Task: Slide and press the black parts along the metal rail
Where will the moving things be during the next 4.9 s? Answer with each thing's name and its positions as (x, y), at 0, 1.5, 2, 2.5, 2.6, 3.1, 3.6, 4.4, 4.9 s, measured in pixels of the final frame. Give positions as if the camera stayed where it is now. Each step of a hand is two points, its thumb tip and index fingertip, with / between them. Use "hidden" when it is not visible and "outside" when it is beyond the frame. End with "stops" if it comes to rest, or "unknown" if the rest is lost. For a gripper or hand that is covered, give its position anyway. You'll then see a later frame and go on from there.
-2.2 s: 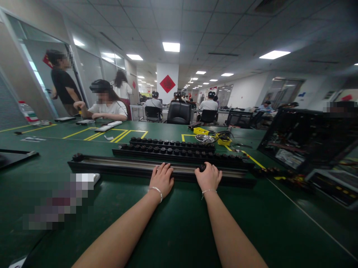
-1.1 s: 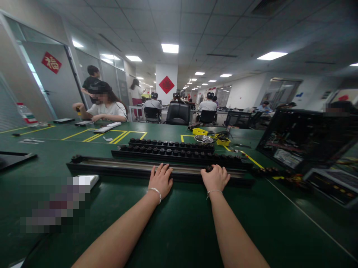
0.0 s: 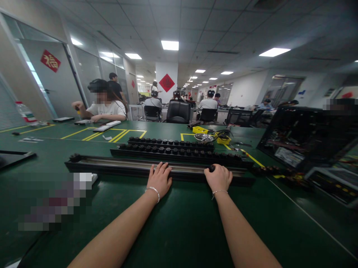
small black roller part: (212, 168) (219, 169) (222, 169) (223, 169) (224, 169) (226, 170) (229, 169) (233, 170) (235, 170)
right hand: (209, 170)/(212, 167) (216, 170)/(219, 167) (219, 170)/(222, 167) (219, 170)/(223, 167) (220, 170)/(223, 167) (222, 170)/(225, 167) (225, 170)/(228, 168) (229, 171)/(232, 167) (231, 172)/(235, 167)

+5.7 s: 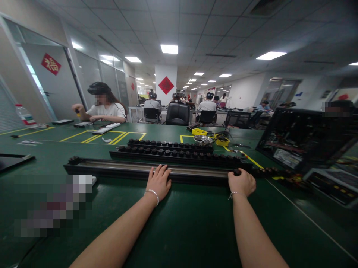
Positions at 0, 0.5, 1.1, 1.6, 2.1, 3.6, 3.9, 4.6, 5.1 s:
small black roller part: (237, 173) (237, 173) (240, 173) (241, 173) (242, 173) (243, 174) (243, 174) (244, 174) (247, 174)
right hand: (233, 173)/(238, 169) (233, 173)/(238, 169) (235, 173)/(240, 170) (237, 173)/(242, 171) (237, 172)/(242, 172) (237, 172)/(242, 172) (237, 172)/(242, 172) (239, 172)/(244, 172) (241, 172)/(246, 172)

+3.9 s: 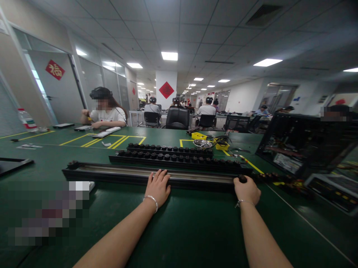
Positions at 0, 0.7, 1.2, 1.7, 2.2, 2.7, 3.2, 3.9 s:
small black roller part: (243, 179) (244, 180) (246, 180) (247, 180) (247, 179) (250, 179) (251, 179) (259, 180)
right hand: (237, 178)/(241, 177) (238, 177)/(243, 177) (240, 178)/(245, 178) (241, 178)/(246, 177) (242, 178)/(246, 177) (244, 178)/(248, 178) (245, 178)/(249, 178) (253, 179)/(257, 179)

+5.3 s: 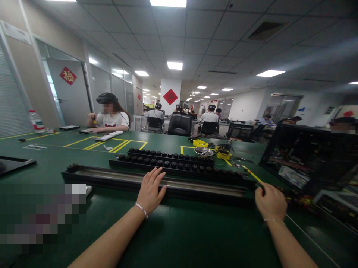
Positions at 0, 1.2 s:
left hand: (163, 185)/(164, 173) (89, 168)/(74, 162)
right hand: (259, 188)/(258, 183) (220, 188)/(217, 183)

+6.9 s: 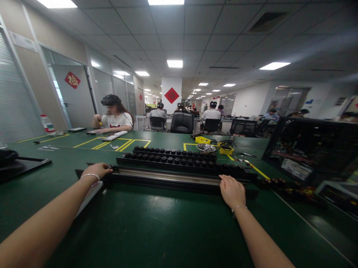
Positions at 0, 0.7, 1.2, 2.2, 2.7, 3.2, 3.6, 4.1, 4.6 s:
small black roller part: (111, 169) (116, 169) (118, 169) (119, 167) (120, 168) (125, 169) (126, 169) (128, 170) (131, 169)
left hand: (112, 169)/(107, 169) (116, 170)/(112, 170) (119, 170)/(115, 170) (120, 171)/(119, 167) (121, 174)/(120, 166) (124, 180)/(122, 166) (126, 181)/(123, 167) (126, 182)/(124, 167) (129, 183)/(126, 167)

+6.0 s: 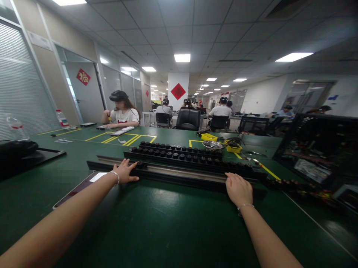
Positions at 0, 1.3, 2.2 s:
left hand: (139, 179)/(136, 163) (147, 176)/(141, 163) (147, 170)/(143, 164)

